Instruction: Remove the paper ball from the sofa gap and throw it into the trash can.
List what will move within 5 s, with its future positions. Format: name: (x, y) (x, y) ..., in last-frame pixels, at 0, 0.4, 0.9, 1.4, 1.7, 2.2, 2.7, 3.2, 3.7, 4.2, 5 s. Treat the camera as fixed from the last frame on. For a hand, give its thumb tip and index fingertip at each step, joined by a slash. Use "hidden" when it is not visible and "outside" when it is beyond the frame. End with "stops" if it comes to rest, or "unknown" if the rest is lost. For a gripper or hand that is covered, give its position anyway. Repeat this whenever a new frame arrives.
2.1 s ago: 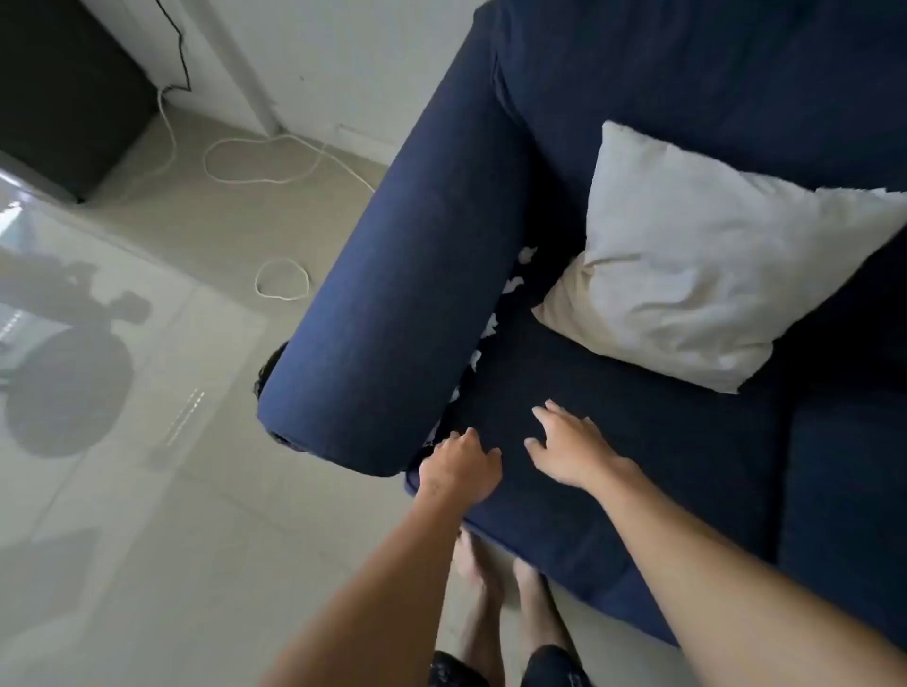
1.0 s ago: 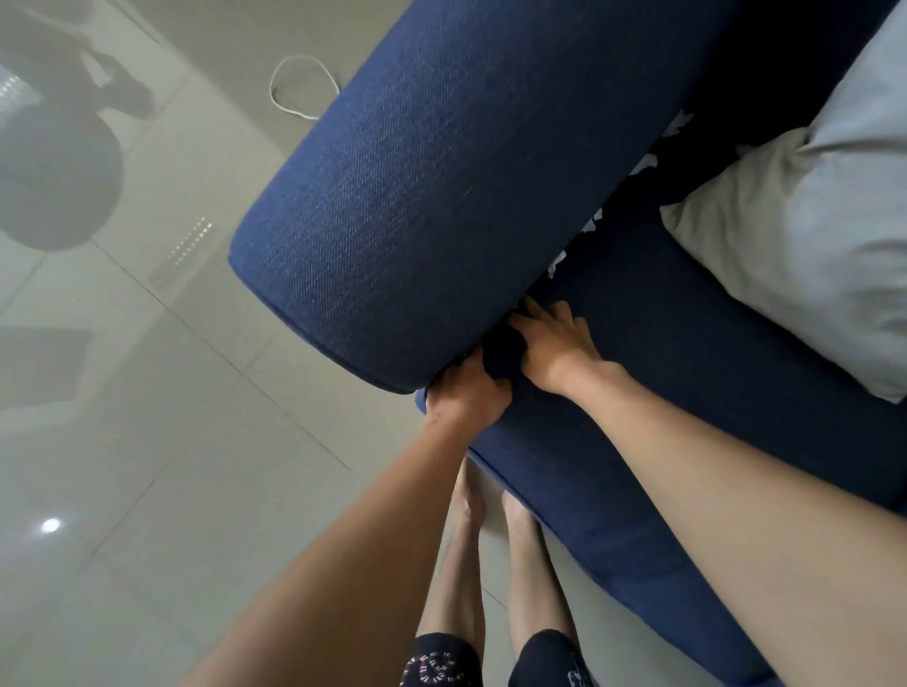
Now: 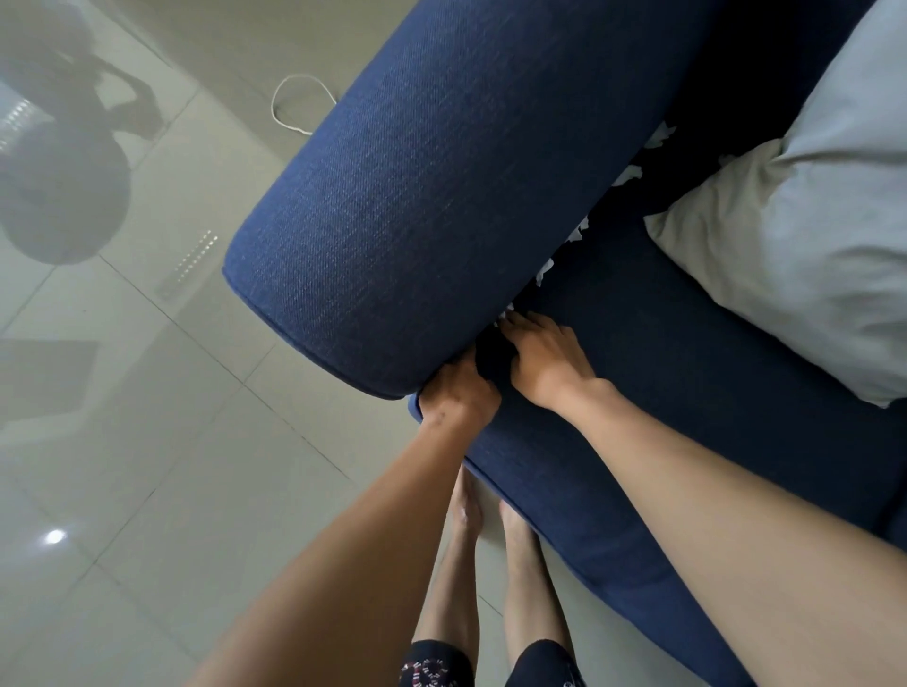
crumpled white paper ball: hidden hidden (469, 358) (533, 302) (491, 142) (224, 45) (203, 153) hidden hidden hidden hidden
crumpled white paper ball: (505, 314) (507, 313) (514, 326) (579, 295) (583, 158) (291, 6) (242, 143) hidden hidden hidden hidden
left hand: (486, 379)/(471, 328) (483, 385)/(471, 372) (487, 391)/(469, 355) (543, 290)/(531, 311) (494, 121)/(490, 128) (215, 25)/(229, 42) (205, 170)/(184, 164) (254, 28)/(247, 43) (597, 103)/(551, 117) (576, 307)/(550, 273) (568, 289)/(542, 247)
right hand: (520, 354)/(499, 307) (522, 355)/(504, 307) (528, 363)/(511, 321) (588, 285)/(573, 287) (596, 146)/(582, 154) (299, 1)/(302, 12) (258, 136)/(268, 141) (316, 3)/outside (668, 122)/(689, 93) (606, 277)/(604, 243) (571, 260)/(558, 230)

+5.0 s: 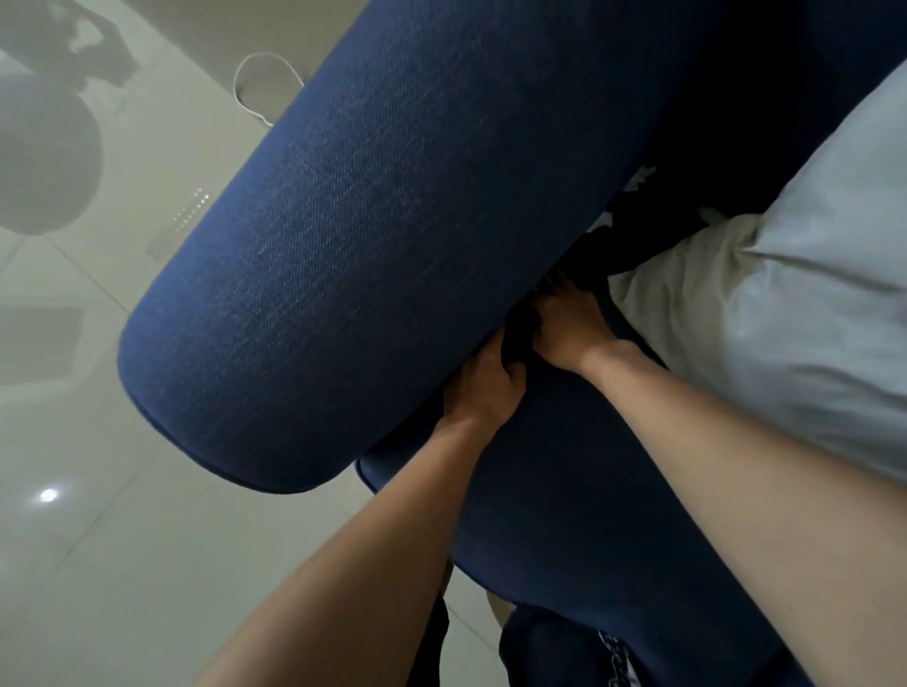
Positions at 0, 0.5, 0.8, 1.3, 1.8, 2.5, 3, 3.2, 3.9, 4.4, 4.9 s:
crumpled white paper ball: (502, 337) (507, 334) (527, 361) (499, 263) (110, 100) (98, 228) hidden hidden hidden hidden hidden
crumpled white paper ball: (546, 285) (559, 299) (594, 353) (686, 258) (166, 45) (74, 219) hidden hidden hidden hidden hidden
left hand: (518, 357)/(495, 305) (519, 370)/(510, 322) (522, 377)/(525, 342) (514, 249)/(484, 292) (64, 87)/(94, 84) (30, 208)/(53, 198) (210, 94)/(216, 65) (454, 128)/(433, 79) (638, 307)/(613, 253) (631, 256)/(613, 209) (627, 238)/(607, 220)
right hand: (525, 321)/(516, 282) (564, 333)/(551, 295) (595, 365)/(581, 342) (680, 263)/(649, 253) (189, 59)/(189, 64) (117, 169)/(125, 140) (337, 116)/(353, 69) (597, 157)/(637, 60) (709, 280)/(704, 237) (644, 207)/(638, 189) (627, 213)/(630, 203)

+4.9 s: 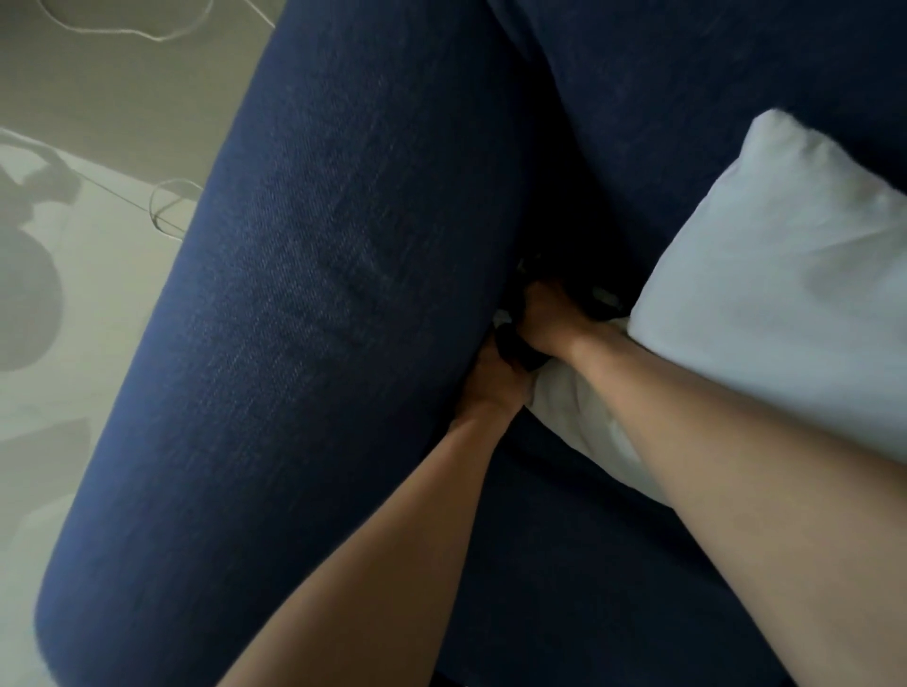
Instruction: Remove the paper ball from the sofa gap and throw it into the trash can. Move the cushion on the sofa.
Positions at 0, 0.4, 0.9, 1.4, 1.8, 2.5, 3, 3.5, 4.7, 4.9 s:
crumpled white paper ball: (500, 319) (502, 329) (503, 336) (509, 325) (513, 350) (261, 417) outside (93, 493) hidden hidden
crumpled white paper ball: (527, 268) (526, 267) (524, 269) (533, 272) (541, 306) (284, 393) outside (24, 444) hidden hidden
white square cushion: (787, 326) (787, 326) (787, 326) (787, 326) (787, 326) (787, 326) (787, 326) (787, 326) (787, 326) (662, 320)
left hand: (519, 349)/(502, 325) (531, 364)/(506, 337) (525, 370)/(504, 336) (531, 354)/(518, 327) (549, 392)/(516, 343) (194, 509)/(212, 485) outside outside outside (850, 552)/outside
right hand: (520, 315)/(525, 295) (527, 323)/(531, 291) (515, 328)/(510, 285) (525, 308)/(521, 307) (558, 326)/(538, 299) (262, 458)/(269, 433) outside outside outside outside

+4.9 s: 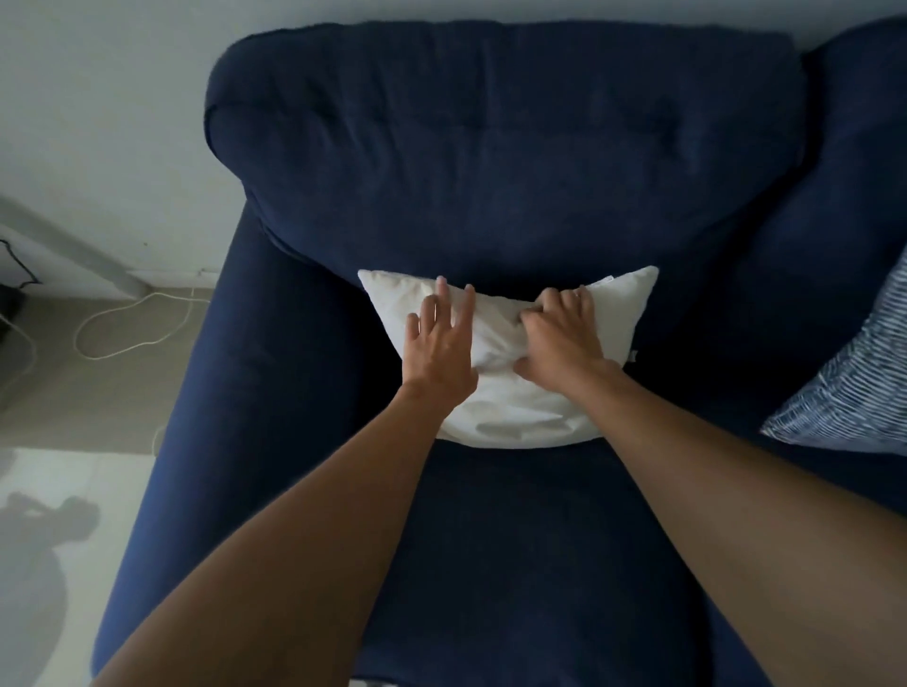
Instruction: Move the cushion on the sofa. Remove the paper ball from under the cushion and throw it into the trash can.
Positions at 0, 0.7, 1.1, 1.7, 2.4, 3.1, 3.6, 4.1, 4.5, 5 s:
white square cushion: (507, 361) (492, 469) (503, 511) (504, 538) stops
crumpled white paper ball: hidden (434, 350) (434, 350) (434, 350) (434, 350) (434, 350) (432, 352) (438, 358) (413, 353) (291, 397)
crumpled white paper ball: hidden (473, 350) (473, 350) (473, 350) (473, 350) (474, 351) (475, 351) (472, 349) (462, 344) (334, 370)
left hand: (474, 368)/(464, 284) (470, 617)/(458, 524) (469, 625)/(452, 552) (484, 478)/(460, 421) (449, 392)/(438, 367) (445, 370)/(447, 351) (444, 373)/(444, 349) (435, 363)/(442, 358) (414, 347)/(403, 335) (285, 394)/(293, 402)
right hand: (515, 363)/(521, 319) (524, 621)/(524, 562) (527, 629)/(544, 568) (515, 471)/(537, 434) (464, 387)/(479, 363) (454, 377)/(463, 352) (458, 380)/(467, 359) (469, 367)/(470, 349) (459, 347)/(461, 339) (328, 369)/(334, 366)

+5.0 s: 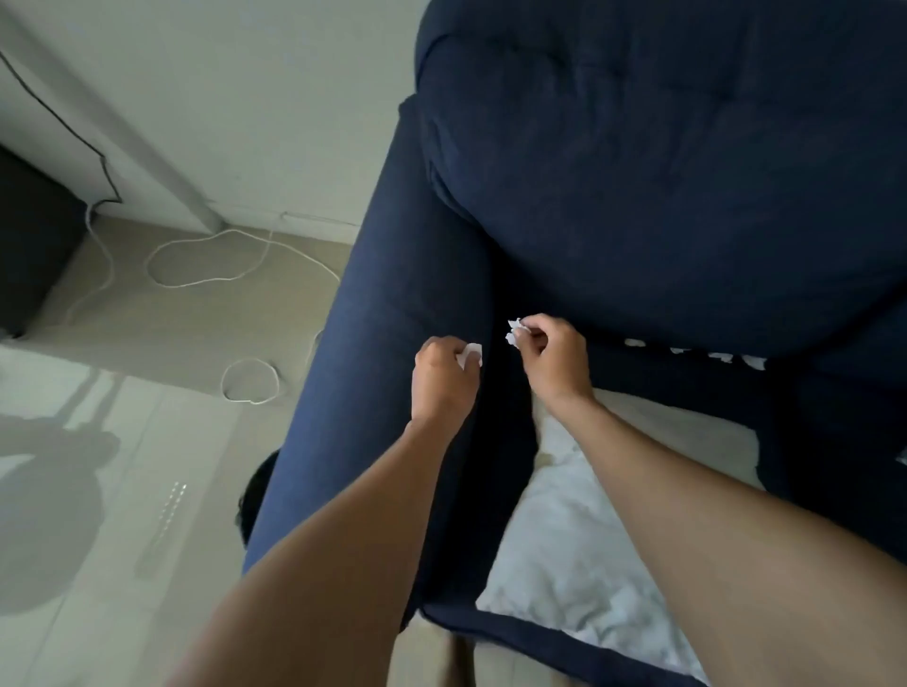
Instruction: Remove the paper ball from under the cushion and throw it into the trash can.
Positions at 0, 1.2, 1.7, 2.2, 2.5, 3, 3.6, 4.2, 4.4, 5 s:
crumpled white paper ball: (471, 354) (199, 531) hidden hidden hidden hidden hidden hidden hidden hidden
crumpled white paper ball: (517, 333) (218, 511) hidden hidden hidden hidden hidden hidden hidden hidden
crumpled white paper ball: (635, 343) (635, 343) (635, 343) (635, 343) (635, 343) (635, 343) (639, 343) (643, 344) (654, 350) (560, 333)
crumpled white paper ball: (677, 350) (677, 350) (677, 350) (677, 350) (677, 350) (677, 350) (681, 351) (685, 352) (689, 354) (617, 323)
left hand: (470, 349)/(471, 360) (167, 507)/(169, 501) (344, 382)/(338, 375) (653, 374)/(628, 354) (698, 382)/(671, 354) (664, 371)/(649, 342) (658, 370)/(648, 342) (659, 361)/(649, 344) (662, 355)/(657, 351) (570, 329)/(567, 325)
right hand: (520, 331)/(519, 329) (225, 458)/(226, 449) (394, 372)/(401, 350) (698, 379)/(699, 356) (738, 388)/(739, 367) (692, 383)/(699, 357) (672, 373)/(671, 348) (684, 371)/(680, 352) (695, 365)/(689, 349) (633, 328)/(623, 324)

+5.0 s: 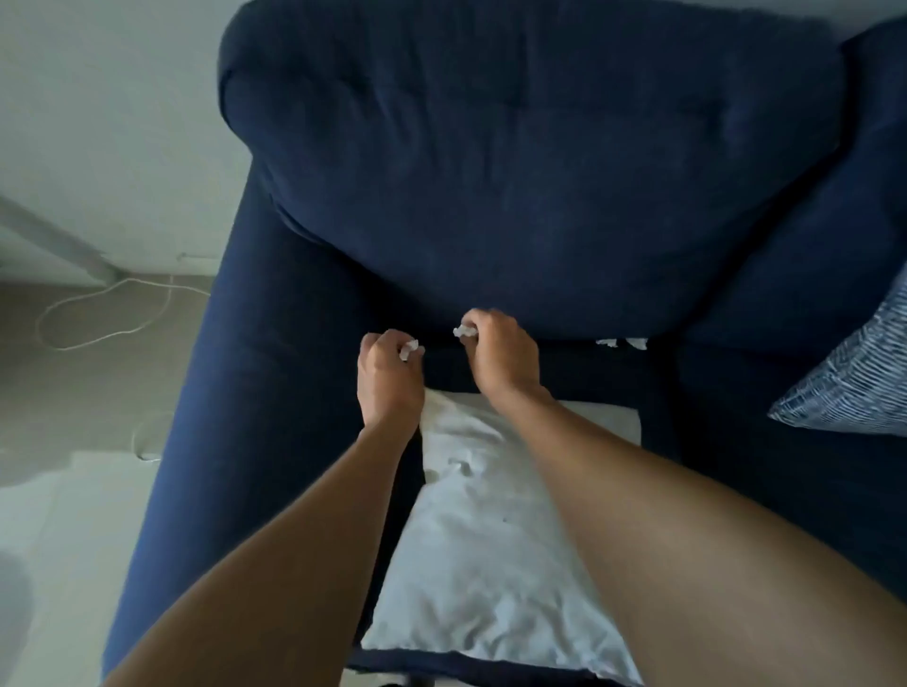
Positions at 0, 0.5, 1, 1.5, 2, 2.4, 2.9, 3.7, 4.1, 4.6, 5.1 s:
crumpled white paper ball: (408, 350) (144, 443) outside hidden hidden hidden hidden hidden hidden hidden hidden
crumpled white paper ball: (465, 331) (197, 415) (34, 544) hidden hidden hidden hidden hidden hidden hidden hidden
crumpled white paper ball: (607, 343) (607, 343) (607, 343) (607, 343) (607, 343) (607, 343) (607, 343) hidden hidden (596, 351) (481, 379)
crumpled white paper ball: (636, 343) (636, 343) (636, 343) (636, 343) (636, 343) (636, 343) (636, 343) hidden hidden (634, 353) (523, 367)
left hand: (412, 346)/(412, 341) (127, 451)/(139, 437) outside (18, 572)/(19, 555) (302, 422)/(298, 396) (501, 409)/(484, 382) (602, 376)/(583, 346) (605, 363)/(611, 337) (604, 372)/(609, 340) (597, 356)/(595, 341) (478, 379)/(477, 373)
right hand: (475, 335)/(466, 332) (181, 412)/(202, 420) (14, 545)/(39, 541) (85, 518)/(93, 492) (364, 424)/(378, 394) (554, 395)/(561, 369) (648, 383)/(652, 365) (630, 366)/(623, 344) (610, 350)/(607, 342) (639, 362)/(627, 352) (537, 370)/(523, 357)

